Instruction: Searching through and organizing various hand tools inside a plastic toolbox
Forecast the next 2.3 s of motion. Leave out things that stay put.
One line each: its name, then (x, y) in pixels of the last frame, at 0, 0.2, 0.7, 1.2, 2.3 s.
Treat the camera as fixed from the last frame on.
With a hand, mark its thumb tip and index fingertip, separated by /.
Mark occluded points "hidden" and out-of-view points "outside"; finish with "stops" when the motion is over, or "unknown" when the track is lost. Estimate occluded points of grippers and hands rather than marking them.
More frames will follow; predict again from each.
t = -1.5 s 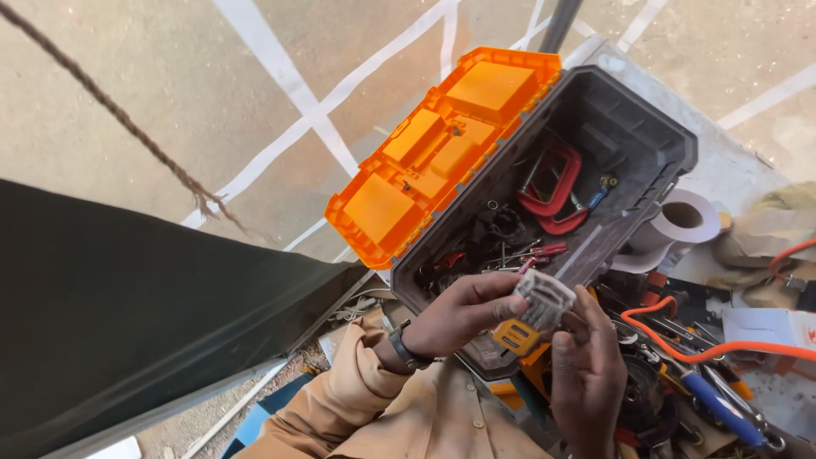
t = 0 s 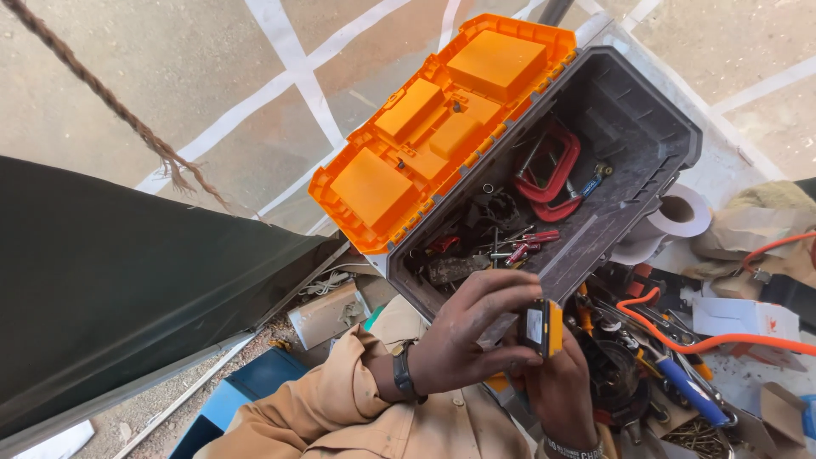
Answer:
small yellow and black bit case: (541, 329) (535, 325) (520, 317) (516, 322) (501, 314)
left hand: (533, 356)/(540, 292) (538, 347)/(529, 308) (499, 271)/(506, 287) (504, 292)/(518, 273) (519, 297)/(523, 286)
right hand: (528, 333)/(527, 345) (539, 339)/(527, 352) (537, 341)/(502, 342) (557, 334)/(509, 342) (512, 340)/(508, 315)

